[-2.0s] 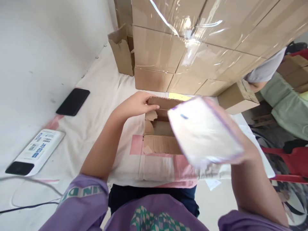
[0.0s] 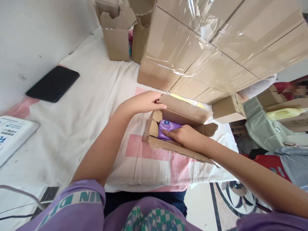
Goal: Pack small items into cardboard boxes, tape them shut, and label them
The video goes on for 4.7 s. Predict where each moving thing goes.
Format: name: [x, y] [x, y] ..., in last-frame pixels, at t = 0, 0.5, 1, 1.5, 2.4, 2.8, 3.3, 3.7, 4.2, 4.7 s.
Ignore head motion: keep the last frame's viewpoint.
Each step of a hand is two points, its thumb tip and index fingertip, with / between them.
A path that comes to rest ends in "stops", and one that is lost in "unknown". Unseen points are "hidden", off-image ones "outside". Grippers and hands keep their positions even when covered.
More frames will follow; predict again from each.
small oblong cardboard box: [179, 130] [177, 136] [174, 140] [173, 133] [177, 133] stops
roll of clear tape: [218, 151] [218, 151] [218, 151] [218, 151] [218, 151] [213, 151] [208, 151] [211, 153] [211, 153] [209, 152]
right hand: [168, 139]/[162, 132] [219, 153]/[211, 145] [213, 159]/[207, 135] [199, 147]/[210, 133] [222, 159]/[223, 148] [225, 162]/[221, 157] [217, 150]/[216, 155] [224, 153]/[226, 160] [224, 161]/[221, 164] [216, 164]/[215, 170]

